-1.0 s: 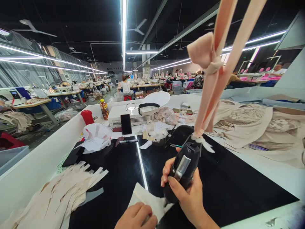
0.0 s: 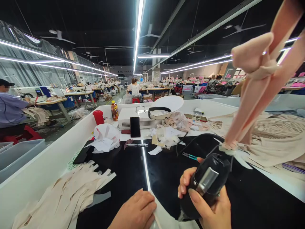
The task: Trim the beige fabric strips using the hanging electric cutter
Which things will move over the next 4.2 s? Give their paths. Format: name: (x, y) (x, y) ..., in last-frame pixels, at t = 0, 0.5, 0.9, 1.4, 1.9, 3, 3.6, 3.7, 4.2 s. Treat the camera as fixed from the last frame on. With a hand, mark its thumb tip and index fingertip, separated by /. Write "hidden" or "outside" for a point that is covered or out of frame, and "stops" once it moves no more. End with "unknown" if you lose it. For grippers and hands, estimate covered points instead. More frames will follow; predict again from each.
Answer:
black electric cutter: (208, 182) (176, 163) (173, 161) (172, 161) (177, 167) (179, 171) (186, 173) (184, 174) (182, 175)
beige fabric piece: (166, 219) (162, 215) (161, 215) (161, 215) (162, 218) (162, 220) (168, 222) stops
left hand: (154, 212)/(156, 207) (151, 209)/(155, 206) (150, 209)/(156, 207) (151, 210)/(156, 204) (149, 211)/(155, 207) (151, 215)/(158, 211) (162, 222)/(161, 216) (160, 223)/(160, 215) (159, 223)/(161, 214)
right hand: (188, 185)/(195, 160) (161, 166)/(169, 160) (157, 164)/(167, 157) (157, 164)/(167, 155) (160, 169)/(171, 160) (162, 171)/(172, 165) (168, 175)/(177, 165) (168, 174)/(177, 165) (164, 176)/(174, 167)

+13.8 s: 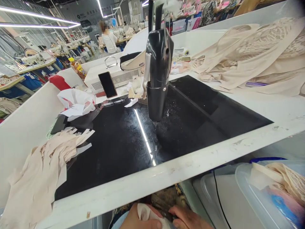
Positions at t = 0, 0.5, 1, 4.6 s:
beige fabric piece: hidden (153, 218) (153, 221) (158, 226)

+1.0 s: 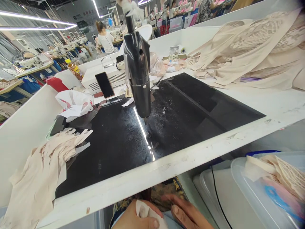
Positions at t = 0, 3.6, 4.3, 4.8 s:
beige fabric piece: (151, 214) (156, 220) (154, 220) (155, 223)
left hand: (158, 224)/(158, 216) outside/(163, 227) outside/(162, 228) outside

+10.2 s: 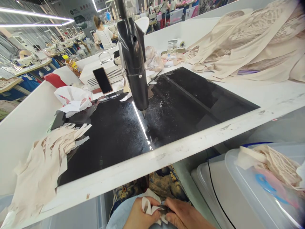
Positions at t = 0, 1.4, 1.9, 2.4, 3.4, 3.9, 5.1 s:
right hand: (167, 212)/(169, 217) (171, 212)/(167, 217) (171, 210)/(174, 220) (171, 212)/(175, 222) (168, 213)/(173, 221) (169, 215)/(175, 223) (168, 214)/(172, 223)

